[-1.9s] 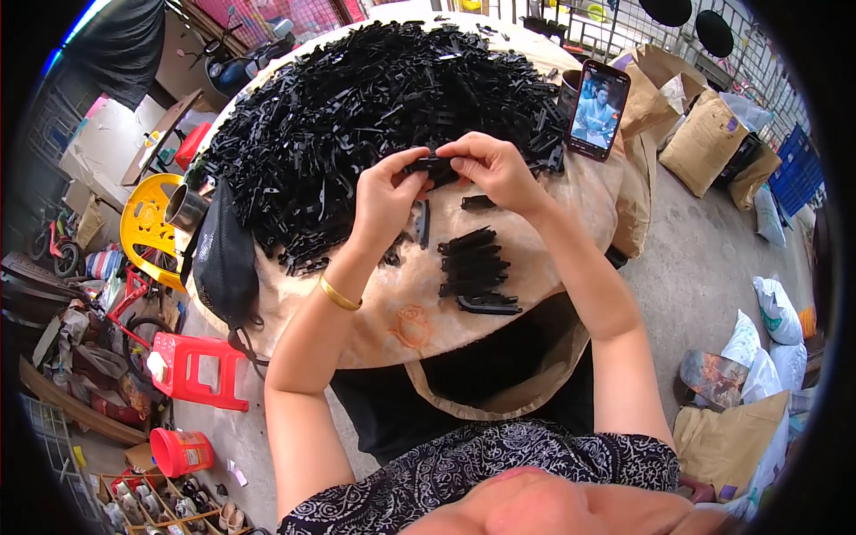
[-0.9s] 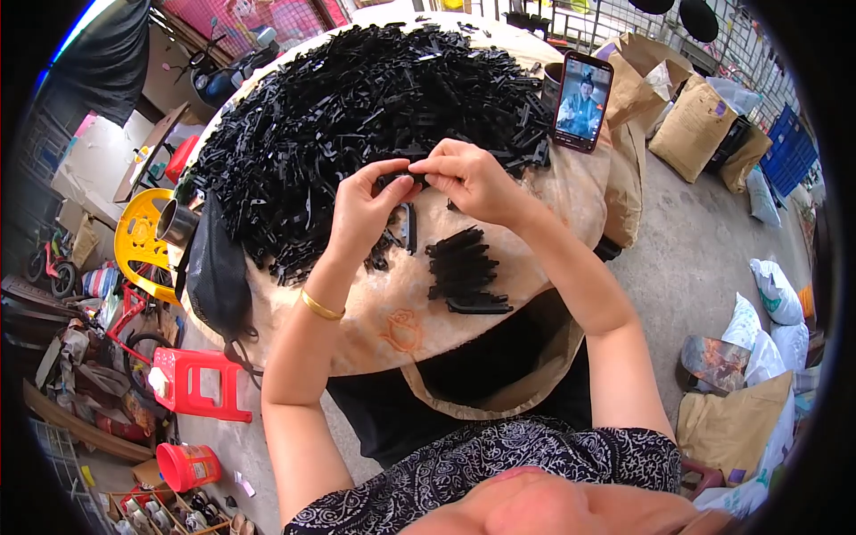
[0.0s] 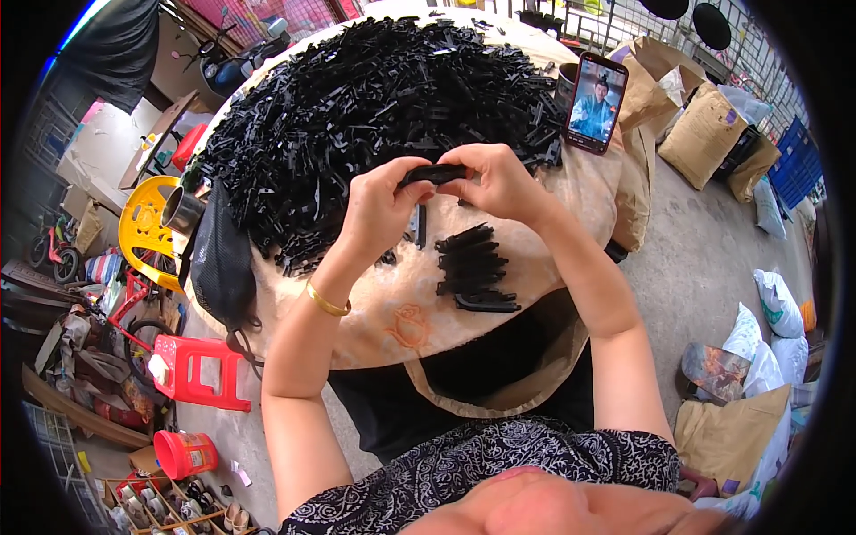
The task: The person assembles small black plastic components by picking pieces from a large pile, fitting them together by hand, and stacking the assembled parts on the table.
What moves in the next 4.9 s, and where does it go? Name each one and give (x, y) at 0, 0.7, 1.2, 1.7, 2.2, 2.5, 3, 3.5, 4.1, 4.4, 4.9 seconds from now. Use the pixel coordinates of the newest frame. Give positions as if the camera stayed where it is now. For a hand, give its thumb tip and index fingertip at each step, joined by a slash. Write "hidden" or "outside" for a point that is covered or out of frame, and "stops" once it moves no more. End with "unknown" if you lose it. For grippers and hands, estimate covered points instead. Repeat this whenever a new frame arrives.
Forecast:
black plastic clip: (435, 174) (474, 236) stops
black plastic clip: (419, 225) (416, 191) (414, 168) (422, 174) (435, 172) (442, 178) (447, 192) (453, 201) (460, 233) stops
left hand: (425, 182)/(426, 163) (446, 204)/(415, 201) (414, 171)/(420, 164) (420, 174)/(420, 160) (429, 184)/(426, 162) (438, 189)/(437, 170) (442, 201)/(445, 184) (449, 207)/(452, 184) (413, 171)/(419, 158) (412, 169)/(421, 164) (420, 168)/(432, 181)
right hand: (443, 189)/(438, 167) (475, 127)/(480, 119) (446, 142)/(450, 128) (435, 183)/(428, 167) (442, 187)/(438, 164) (452, 190)/(448, 169) (468, 188)/(460, 165) (459, 217)/(457, 200) (467, 133)/(477, 121) (435, 140)/(438, 125) (423, 193)/(429, 175)

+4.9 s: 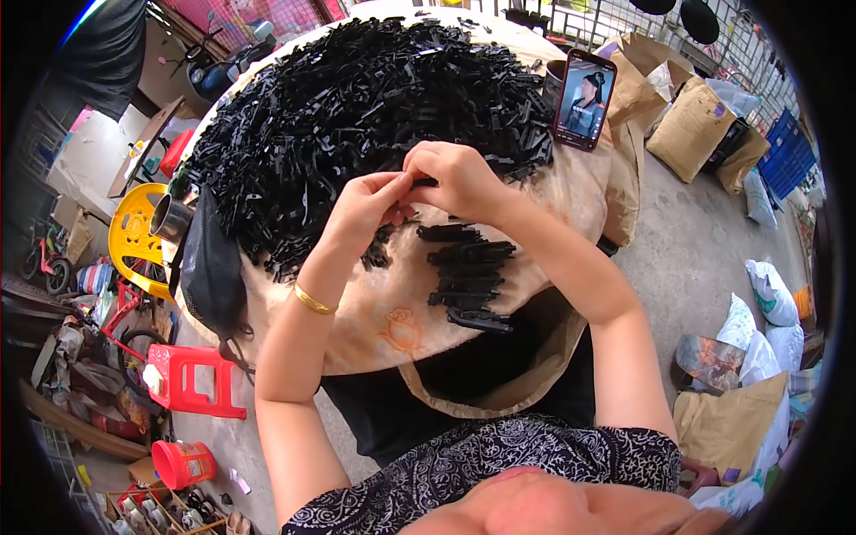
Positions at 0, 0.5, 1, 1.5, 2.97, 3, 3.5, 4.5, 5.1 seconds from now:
black plastic clip: (417, 182) (427, 176) (416, 171) (423, 175) (442, 246) (442, 246) (442, 246) (442, 246) hidden
black plastic clip: hidden hidden hidden hidden (394, 175) (394, 174) (406, 169) (414, 174) (436, 266)
left hand: (407, 170)/(419, 183) (403, 170)/(417, 176) (409, 183)/(407, 156) (413, 187)/(414, 166) (402, 178)/(398, 162) (402, 179)/(401, 162) (400, 175)/(399, 152) (412, 184)/(407, 165) (427, 242)/(424, 235)
right hand: (410, 195)/(415, 176) (420, 185)/(410, 166) (426, 188)/(424, 156) (433, 186)/(434, 171) (410, 166)/(401, 160) (410, 169)/(401, 163) (414, 181)/(415, 148) (428, 184)/(421, 160) (423, 211)/(417, 203)

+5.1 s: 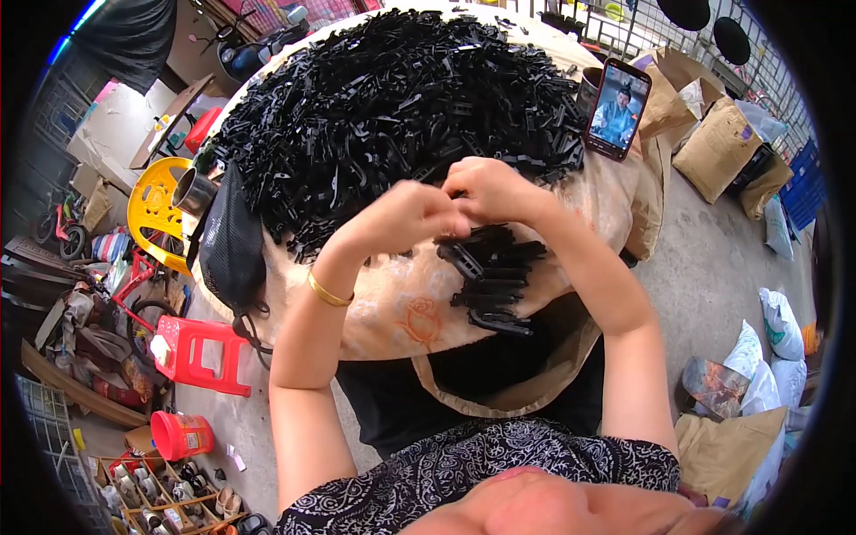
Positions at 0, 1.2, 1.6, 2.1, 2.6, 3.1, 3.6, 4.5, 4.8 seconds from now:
black plastic clip: (461, 259) (420, 294) stops
black plastic clip: hidden (447, 156) (449, 163) (446, 169) (463, 246) (465, 238) stops
black plastic clip: hidden hidden hidden hidden hidden (404, 155) (369, 153) (424, 172) (422, 170)
left hand: (455, 235)/(452, 228) (442, 165)/(437, 143) (441, 175)/(441, 150) (441, 179)/(441, 159) (411, 189)/(422, 171) (407, 149)/(411, 144) (358, 128)/(375, 131) (411, 142)/(431, 165) (411, 145)/(433, 161)
right hand: (453, 204)/(447, 196) (452, 166)/(459, 133) (454, 184)/(453, 161) (454, 186)/(454, 170) (481, 253)/(485, 242) (435, 181)/(443, 173) (440, 173)/(436, 168) (445, 167)/(437, 164) (448, 165)/(443, 162)

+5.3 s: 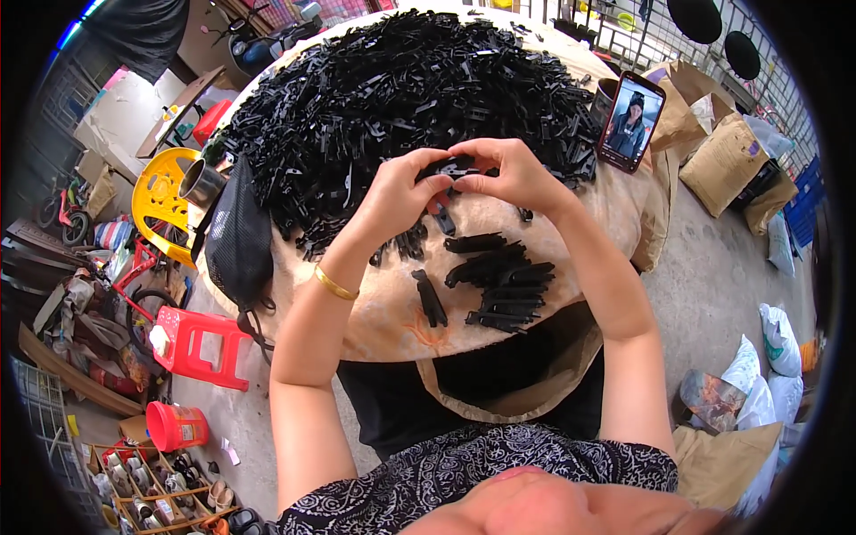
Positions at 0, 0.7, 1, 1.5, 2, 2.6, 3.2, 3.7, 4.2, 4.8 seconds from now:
black plastic clip: (452, 167) (459, 164) (453, 165) (471, 200) (484, 238) (484, 238) (484, 238) (484, 238) (484, 238) hidden
black plastic clip: hidden hidden hidden hidden (444, 221) (457, 165) (455, 172) (472, 172) (477, 182) (494, 239)
left hand: (448, 179)/(451, 159) (448, 177)/(454, 156) (447, 178)/(450, 157) (472, 216)/(471, 195) (432, 229)/(451, 215) (464, 176)/(452, 146) (447, 177)/(453, 151) (464, 182)/(467, 150) (464, 195)/(466, 173) (459, 190)/(456, 185)
right hand: (463, 188)/(451, 158) (468, 178)/(462, 157) (464, 177)/(464, 154) (519, 114)/(495, 117) (517, 204)/(521, 196) (483, 161)/(474, 149) (479, 168)/(471, 162) (481, 179)/(477, 149) (485, 192)/(487, 169) (514, 255)/(505, 231)

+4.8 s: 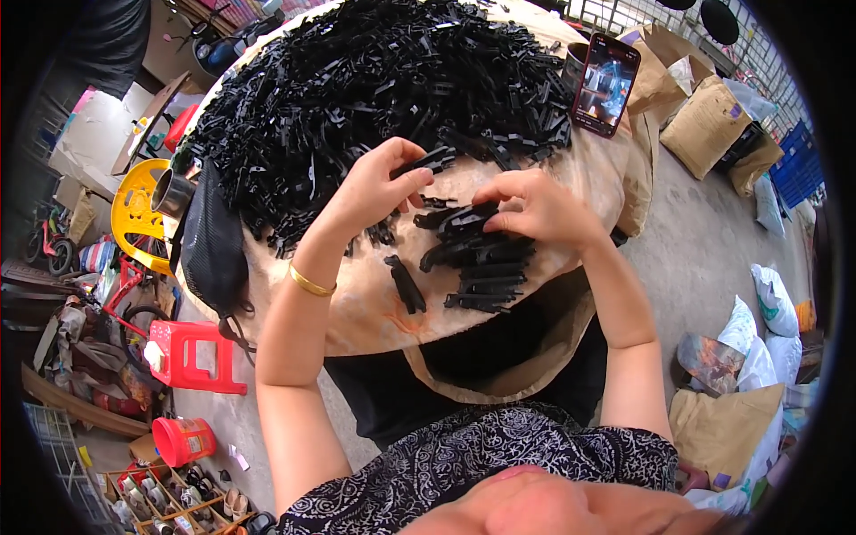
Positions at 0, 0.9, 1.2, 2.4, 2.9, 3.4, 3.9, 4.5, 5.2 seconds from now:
left hand: (427, 169)/(424, 164) (443, 233)/(434, 209) (464, 260)/(462, 229) (301, 161)/(254, 155) (362, 113)/(335, 98) (351, 129)/(365, 107) (381, 147)/(375, 136) (389, 163)/(388, 149) (397, 186)/(393, 161)
right hand: (491, 232)/(479, 207) (506, 196)/(511, 223) (499, 198)/(504, 201) (495, 357)/(487, 330) (397, 196)/(384, 188) (439, 124)/(450, 122) (430, 118)/(431, 117) (422, 152)/(410, 140) (420, 187)/(411, 157)

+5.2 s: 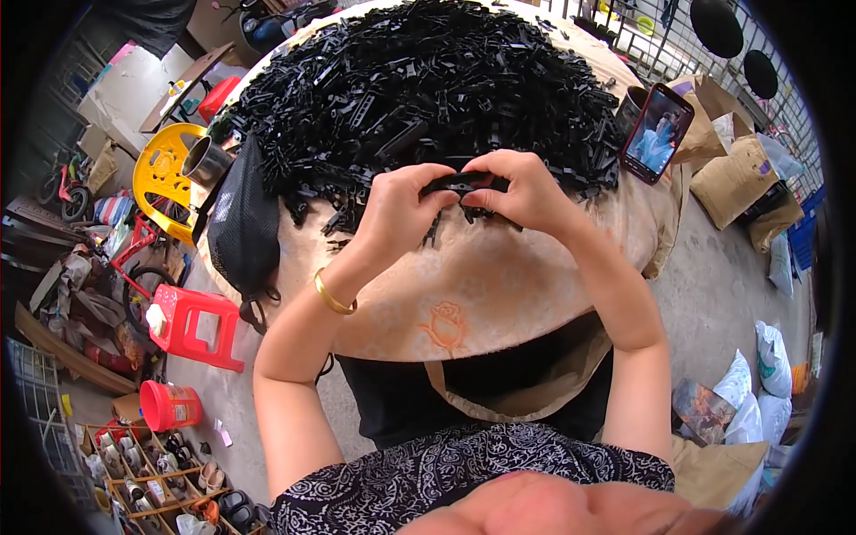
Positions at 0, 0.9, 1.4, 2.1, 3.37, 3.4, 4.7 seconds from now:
black plastic clip: (457, 182) (484, 298) stops
black plastic clip: hidden (407, 136) (458, 168) (459, 176) (459, 195) (463, 200) (504, 286)
left hand: (448, 197)/(448, 171) (405, 145)/(395, 133) (455, 183)/(453, 157) (452, 181)/(453, 155) (455, 208)/(458, 187) (455, 216)/(457, 194) (454, 171)/(459, 176)
right hand: (470, 202)/(466, 171) (468, 208)/(472, 196) (485, 155)/(481, 124) (465, 194)/(464, 166) (475, 194)/(473, 184) (478, 195)/(474, 189) (470, 187)/(464, 170)

